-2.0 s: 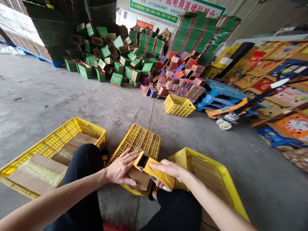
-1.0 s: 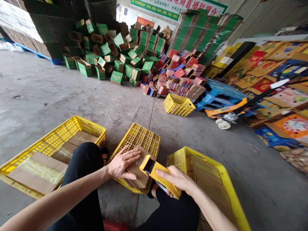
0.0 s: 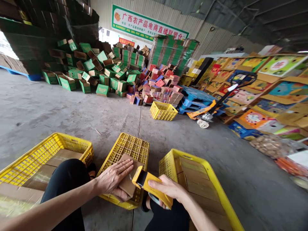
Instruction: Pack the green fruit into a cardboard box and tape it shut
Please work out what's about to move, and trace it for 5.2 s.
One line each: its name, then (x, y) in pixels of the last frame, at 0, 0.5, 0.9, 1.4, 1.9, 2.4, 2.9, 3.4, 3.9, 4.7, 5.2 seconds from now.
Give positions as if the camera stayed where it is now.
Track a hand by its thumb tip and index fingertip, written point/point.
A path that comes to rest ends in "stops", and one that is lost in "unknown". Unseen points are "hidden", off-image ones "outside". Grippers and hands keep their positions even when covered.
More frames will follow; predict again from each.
yellow tape dispenser: (152, 187) (152, 187) (155, 192) (154, 194) (163, 202) (163, 206) (154, 203) (141, 194) (147, 193) (129, 181) (128, 183)
small brown cardboard box: (126, 177) (126, 178) (127, 177) (126, 178) (127, 176) (127, 177) (128, 180) (116, 176) (120, 181) (126, 188) (126, 189)
left hand: (126, 199)/(135, 165) (129, 206)/(140, 171) (129, 204)/(140, 170) (133, 207)/(143, 172) (133, 204)/(143, 172) (132, 207)/(142, 181) (132, 191)/(140, 169) (115, 153)/(112, 165) unknown
right hand: (147, 179)/(153, 191) (147, 181)/(154, 189) (151, 185)/(157, 198) (149, 186)/(156, 193) (160, 194)/(165, 204) (163, 199)/(166, 208) (150, 196)/(155, 207) (137, 187)/(139, 196) (140, 190)/(149, 199) (126, 175)/(131, 184) (127, 179)/(131, 187)

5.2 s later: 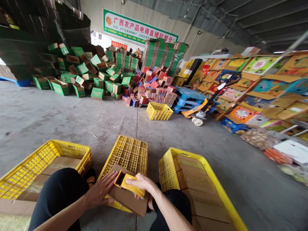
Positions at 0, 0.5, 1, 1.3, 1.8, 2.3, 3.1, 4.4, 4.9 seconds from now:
yellow tape dispenser: (130, 184) (132, 187) (139, 192) (139, 192) (138, 188) (144, 189) (143, 189) (142, 191) (147, 199)
small brown cardboard box: (128, 191) (129, 193) (128, 193) (126, 192) (126, 190) (127, 183) (126, 183) (128, 178) (127, 177)
left hand: (114, 203)/(118, 177) (114, 202)/(120, 178) (114, 201)/(120, 178) (113, 205)/(120, 177) (118, 200)/(125, 174) (117, 195)/(124, 170) (120, 193)/(129, 173) (124, 198)/(134, 174) (124, 194)/(134, 175)
right hand: (128, 180)/(133, 189) (130, 184)/(134, 192) (135, 186)/(139, 195) (137, 186)/(139, 193) (136, 183)/(139, 191) (139, 183)/(143, 193) (141, 184)/(144, 192) (140, 184)/(143, 196) (147, 193)/(149, 202)

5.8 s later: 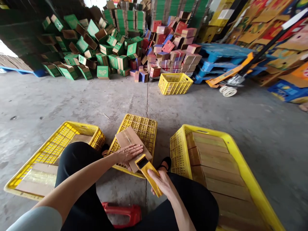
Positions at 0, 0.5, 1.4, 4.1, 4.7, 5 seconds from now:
yellow tape dispenser: (149, 173) (150, 175) (155, 185) (144, 170) (134, 158) (135, 159)
small brown cardboard box: (133, 150) (134, 150) (134, 150) (134, 161) (123, 158) (126, 157)
left hand: (133, 169)/(142, 150) (136, 174)/(145, 156) (137, 179)/(147, 162) (119, 142)/(124, 146) (115, 161)/(122, 141) (118, 160)/(126, 142)
right hand: (147, 168)/(149, 177) (148, 169)/(150, 178) (153, 177)/(154, 186) (141, 165)/(148, 176) (131, 152)/(135, 161) (132, 154)/(137, 163)

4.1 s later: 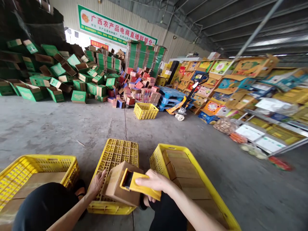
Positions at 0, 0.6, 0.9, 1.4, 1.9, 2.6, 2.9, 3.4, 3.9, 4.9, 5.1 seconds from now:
yellow tape dispenser: (140, 184) (131, 175) (132, 176) (136, 179) (139, 180) (145, 176) (146, 176) (146, 177) (146, 178) (149, 187) (150, 187)
small brown cardboard box: (124, 184) (118, 180) (120, 178) (122, 180) (123, 183) (114, 176) (115, 176) (118, 174) (118, 175) (122, 176) (122, 175)
left hand: (108, 166)/(110, 171) (111, 185)/(116, 162) (112, 184)/(118, 164) (115, 186)/(121, 166) (116, 187)/(124, 168) (106, 175)/(113, 163) (113, 181)/(117, 162) (122, 199)/(128, 165) (127, 201)/(132, 166) (128, 200)/(138, 173) (129, 199)/(139, 172)
right hand: (137, 181)/(145, 188) (128, 170)/(131, 178) (129, 172)/(134, 179) (133, 174)/(139, 182) (135, 175)/(140, 180) (141, 170)/(146, 177) (141, 170)/(146, 176) (141, 171)/(147, 174) (143, 171)/(148, 176) (148, 179)/(152, 183) (149, 179)/(152, 184)

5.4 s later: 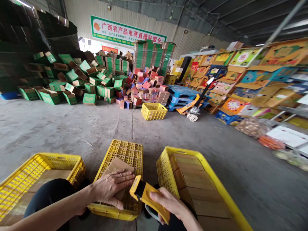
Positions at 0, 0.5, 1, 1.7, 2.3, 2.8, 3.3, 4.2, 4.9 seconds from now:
yellow tape dispenser: (150, 199) (154, 204) (159, 206) (147, 204) (139, 206) (146, 203) (122, 190) (124, 192) (129, 194)
small brown cardboard box: (118, 180) (116, 182) (118, 182) (116, 187) (122, 192) (127, 196) (114, 196) (120, 195) (121, 196)
left hand: (122, 210)/(135, 179) (121, 210)/(135, 186) (122, 209)/(137, 186) (122, 181)/(128, 166) unknown
right hand: (151, 191)/(155, 196) (155, 197)/(158, 202) (160, 198)/(162, 206) (144, 196)/(149, 201) (137, 199)/(142, 201) (142, 199)/(149, 202) (117, 185)/(122, 194) (121, 189)/(126, 195) (126, 191)/(132, 198)

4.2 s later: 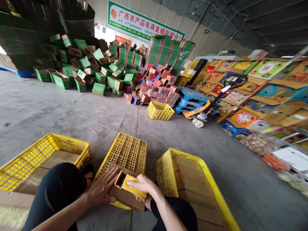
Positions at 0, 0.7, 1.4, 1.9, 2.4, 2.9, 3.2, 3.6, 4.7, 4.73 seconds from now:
yellow tape dispenser: (131, 185) (135, 188) (141, 190) (139, 189) (142, 191) (143, 191) (142, 192) (146, 195) (132, 188) (132, 188)
small brown cardboard box: (126, 187) (126, 188) (127, 187) (125, 185) (123, 185) (124, 184) (125, 184) (128, 186) (117, 180) (116, 180)
left hand: (115, 201)/(120, 174) (118, 203)/(124, 180) (117, 201)/(125, 181) (119, 203)/(128, 179) (118, 204)/(128, 178) (124, 204)/(132, 180) (123, 203)/(131, 179) (124, 205)/(133, 179) (117, 200)/(122, 175) (117, 200)/(123, 175)
right hand: (129, 182)/(133, 188) (133, 184)/(138, 192) (139, 186)/(143, 194) (138, 183)/(141, 192) (140, 185)/(143, 194) (142, 184)/(144, 194) (141, 186)/(143, 196) (144, 187)/(147, 195) (132, 182)/(133, 191) (132, 182)/(133, 191)

